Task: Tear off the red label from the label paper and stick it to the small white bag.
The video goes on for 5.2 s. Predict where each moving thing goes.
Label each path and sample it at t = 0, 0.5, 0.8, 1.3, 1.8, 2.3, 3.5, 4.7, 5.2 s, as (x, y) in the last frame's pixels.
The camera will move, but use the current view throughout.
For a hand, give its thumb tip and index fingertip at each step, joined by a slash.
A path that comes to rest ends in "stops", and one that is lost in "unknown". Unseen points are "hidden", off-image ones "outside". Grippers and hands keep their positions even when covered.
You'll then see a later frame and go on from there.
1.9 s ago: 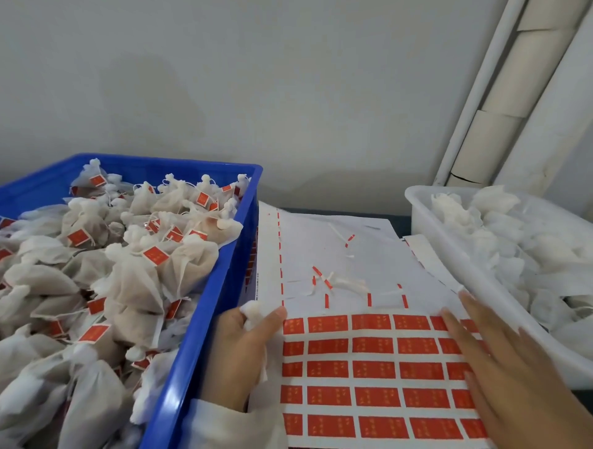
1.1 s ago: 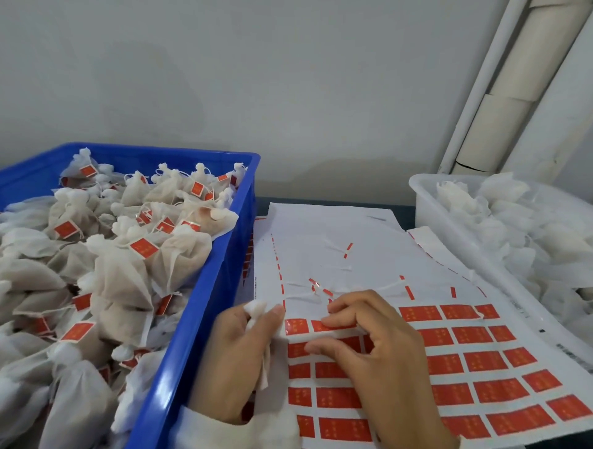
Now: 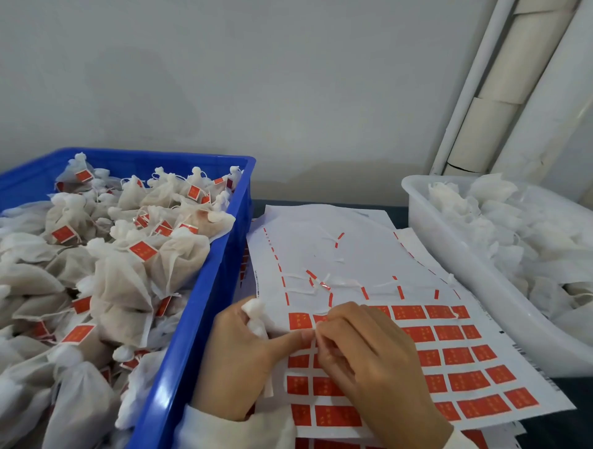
sheet of red labels: (375, 305) (375, 300) (361, 305) (353, 305) (354, 304) (353, 304) (360, 301) (372, 297) (364, 301)
left hand: (313, 326)/(283, 302) (309, 334)/(285, 305) (307, 317)/(283, 315) (307, 330)/(291, 315) (308, 332)/(293, 312) (315, 333)/(300, 309) (311, 319)/(311, 303) (294, 298)/(317, 300) (316, 325)/(319, 302)
right hand: (317, 325)/(316, 330) (327, 328)/(326, 321) (314, 356)/(317, 332) (309, 356)/(316, 332) (317, 333)/(318, 326) (333, 333)/(338, 312) (315, 341)/(331, 338) (336, 322)/(346, 306) (338, 315)/(336, 297)

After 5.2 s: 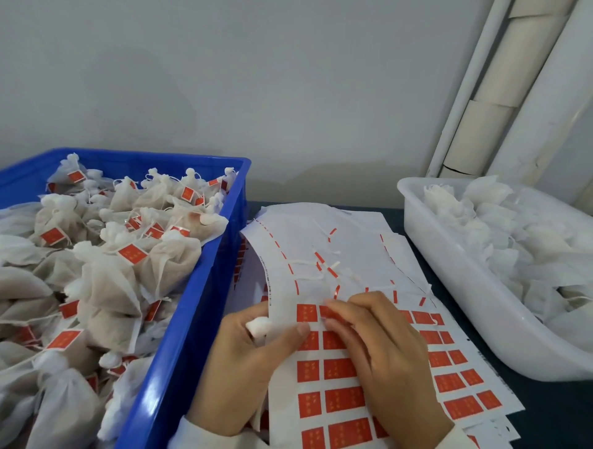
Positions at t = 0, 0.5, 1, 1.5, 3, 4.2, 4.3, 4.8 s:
sheet of red labels: (357, 305) (361, 305) (362, 305) (363, 308) (350, 291) (359, 300) (357, 299) (354, 300)
left hand: (308, 330)/(312, 307) (313, 331)/(321, 311) (297, 312)/(313, 304) (293, 311)/(310, 308) (313, 333)/(320, 317) (326, 327)/(323, 309) (323, 323)/(325, 309) (329, 328)/(327, 299)
right hand: (330, 320)/(329, 301) (321, 323)/(329, 312) (331, 321)/(336, 310) (333, 320)/(334, 309) (323, 329)/(331, 311) (343, 324)/(342, 317) (336, 326)/(337, 314) (333, 327)/(337, 326)

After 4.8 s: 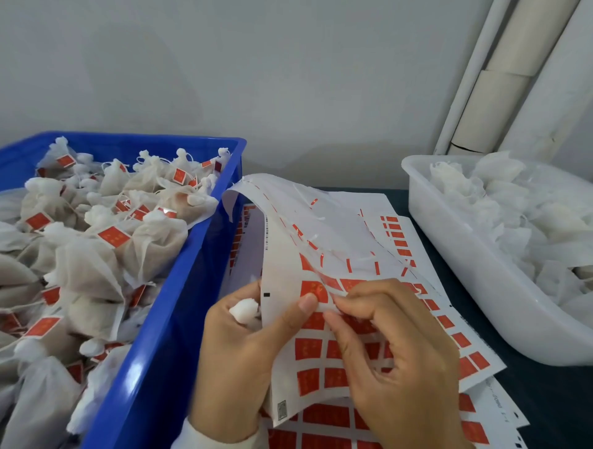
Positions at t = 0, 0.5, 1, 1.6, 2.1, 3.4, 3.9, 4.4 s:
small white bag: (245, 315) (257, 322) (254, 319) (262, 323) stops
left hand: (321, 313)/(320, 281) (337, 320)/(328, 287) (330, 314)/(326, 287) (337, 319)/(324, 288) (341, 322)/(329, 293) (335, 319)/(318, 279) (330, 308)/(320, 276) (335, 309)/(333, 279)
right hand: (327, 311)/(332, 310) (330, 310)/(333, 317) (338, 307)/(338, 319) (322, 316)/(332, 319) (331, 314)/(341, 323) (335, 308)/(343, 304) (327, 319)/(333, 306) (335, 304)/(350, 304)

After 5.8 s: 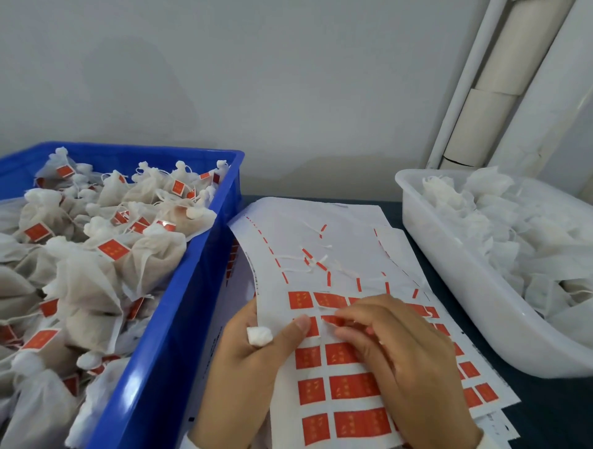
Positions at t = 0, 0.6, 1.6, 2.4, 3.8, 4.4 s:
sheet of red labels: (354, 301) (366, 296) (371, 305) (361, 295) (364, 290) (364, 290)
small white bag: (259, 338) (256, 340) (264, 340) (269, 336) (336, 325) (342, 339)
red label: (335, 322) (346, 321) (343, 332) (334, 324) (368, 319) (342, 324)
left hand: (312, 324)/(314, 293) (313, 326)/(320, 296) (300, 311)/(314, 304) (299, 297)/(319, 290) (332, 273)/(353, 293) (300, 244)/(291, 224)
right hand: (341, 324)/(336, 314) (337, 335)/(353, 322) (330, 354)/(331, 330) (309, 319)/(325, 320) (347, 332)/(365, 323) (337, 324)/(355, 324)

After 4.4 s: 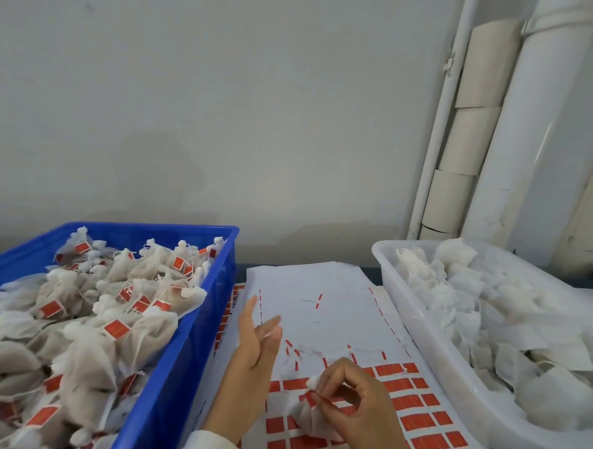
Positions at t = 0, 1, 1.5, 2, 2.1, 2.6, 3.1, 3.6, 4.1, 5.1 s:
small white bag: (313, 414) (315, 419) (310, 442) (310, 433) (311, 432) (311, 431) (310, 431) stops
red label: (313, 398) (313, 404) (323, 420) (336, 401) (351, 375) (329, 377) (314, 374) (317, 371) (315, 373) (318, 367)
left hand: (274, 322)/(270, 301) (315, 364)/(328, 366) (318, 361)/(314, 406) (316, 376)/(322, 382) (318, 373)/(323, 375) (310, 354)/(311, 358) stops
right hand: (310, 399)/(324, 399) (312, 400)/(323, 402) (304, 411)/(317, 410) (318, 401)/(337, 403) (334, 385)/(354, 384) (318, 382)/(330, 378) (301, 380)/(311, 375) (302, 375)/(315, 372) (301, 376)/(314, 375) (298, 370)/(332, 365)

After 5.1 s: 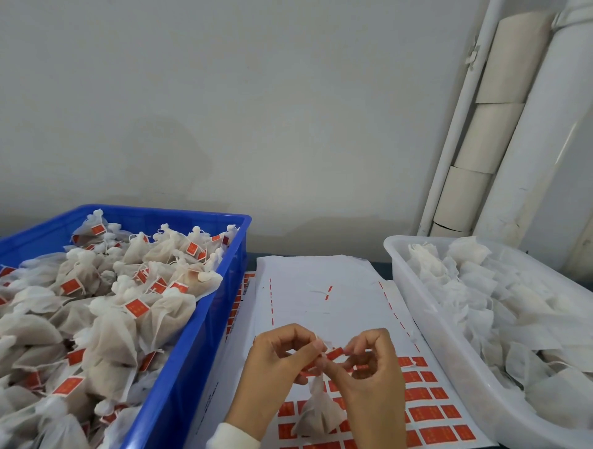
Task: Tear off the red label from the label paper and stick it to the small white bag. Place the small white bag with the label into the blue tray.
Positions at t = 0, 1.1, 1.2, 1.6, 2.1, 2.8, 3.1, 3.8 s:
small white bag: (319, 413) (316, 409) (317, 411) (318, 409) (317, 412) (317, 415) (318, 412) (251, 427)
red label: (332, 355) (320, 359) (320, 359) (324, 361) (321, 358) (323, 360) (320, 369) (253, 326)
left hand: (322, 341)/(324, 346) (318, 347)/(318, 348) (319, 347)/(320, 350) (315, 340)/(315, 344) (318, 340)/(320, 345) (320, 341)/(322, 341) (329, 347)/(325, 345) (257, 325)/(259, 326)
right hand: (312, 357)/(346, 354) (319, 351)/(308, 344) (323, 345)/(312, 325) (322, 351)/(320, 356) (323, 353)/(317, 353) (319, 357)/(312, 366) (313, 361)/(310, 381) (265, 333)/(255, 341)

